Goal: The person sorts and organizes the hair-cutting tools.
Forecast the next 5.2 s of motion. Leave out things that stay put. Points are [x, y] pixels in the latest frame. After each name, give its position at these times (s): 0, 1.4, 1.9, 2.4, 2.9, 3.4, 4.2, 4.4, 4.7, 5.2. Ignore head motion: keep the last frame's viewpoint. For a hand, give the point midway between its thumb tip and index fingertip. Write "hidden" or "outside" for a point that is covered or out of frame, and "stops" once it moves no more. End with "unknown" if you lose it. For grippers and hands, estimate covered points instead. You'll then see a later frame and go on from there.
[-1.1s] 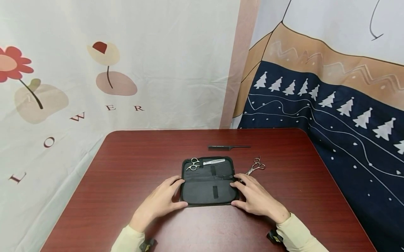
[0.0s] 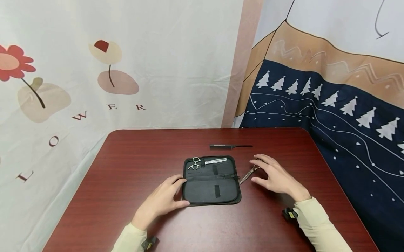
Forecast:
silver hair-cutting scissors: [250, 173] [252, 173] [253, 173] [254, 171] [255, 170] [256, 169] [256, 166] [252, 164] [248, 161] [238, 156]
right hand: [247, 171] [252, 170] [256, 170] [258, 171] [257, 170] [258, 171] [256, 168] [253, 167] [248, 164] [237, 160]

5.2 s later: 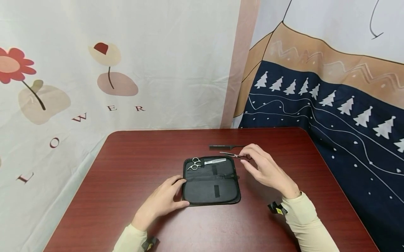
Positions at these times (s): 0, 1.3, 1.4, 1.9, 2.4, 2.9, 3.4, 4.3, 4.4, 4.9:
silver hair-cutting scissors: [236, 155] [224, 153] [224, 153] [222, 154] [219, 157] [217, 157] [217, 157] [216, 157] [215, 157] [209, 153]
left hand: [181, 193] [191, 170] [195, 167] [210, 157] [214, 159] [214, 160] [214, 160] [211, 158] [211, 158] [205, 154]
right hand: [236, 160] [223, 158] [222, 158] [220, 160] [217, 162] [216, 163] [216, 162] [217, 156] [218, 156] [222, 153]

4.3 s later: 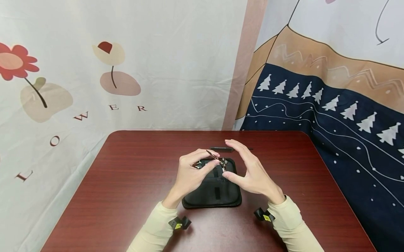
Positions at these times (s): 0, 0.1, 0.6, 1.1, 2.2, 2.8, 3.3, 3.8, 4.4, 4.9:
silver hair-cutting scissors: [218, 159] [218, 159] [211, 155] [202, 154] [206, 159] [205, 164] [207, 170] stops
left hand: [213, 160] [213, 160] [207, 156] [201, 154] [200, 160] [201, 166] [201, 171] stops
right hand: [220, 158] [220, 158] [224, 155] [227, 154] [227, 155] [221, 160] [214, 168] stops

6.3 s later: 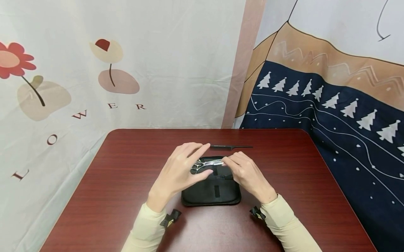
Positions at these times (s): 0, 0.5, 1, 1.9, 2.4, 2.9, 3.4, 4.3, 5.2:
silver hair-cutting scissors: [206, 164] [205, 159] [208, 149] [212, 144] [213, 144] [213, 148] [213, 151] stops
left hand: [205, 159] [197, 153] [195, 150] [192, 148] [191, 148] [200, 144] [202, 143] [201, 144] [201, 146]

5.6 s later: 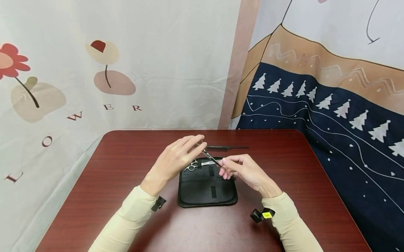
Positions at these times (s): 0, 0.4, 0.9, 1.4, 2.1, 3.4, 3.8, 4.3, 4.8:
silver hair-cutting scissors: [207, 154] [207, 154] [208, 154] [208, 154] [201, 151] [195, 151] [194, 152] [206, 156] [217, 161]
left hand: [195, 146] [193, 146] [195, 148] [201, 150] [208, 154] [204, 156] [203, 157] [213, 164] [217, 166]
right hand: [214, 164] [217, 158] [219, 153] [225, 150] [224, 153] [221, 157] stops

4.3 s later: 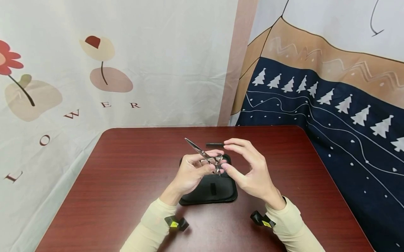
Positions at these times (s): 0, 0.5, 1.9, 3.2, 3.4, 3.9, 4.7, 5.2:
silver hair-cutting scissors: [205, 155] [216, 159] [214, 159] [223, 155] [226, 152] [228, 150] [221, 157] [217, 161]
left hand: [211, 162] [216, 164] [206, 161] [209, 159] [204, 154] [198, 150] [208, 160] [208, 164]

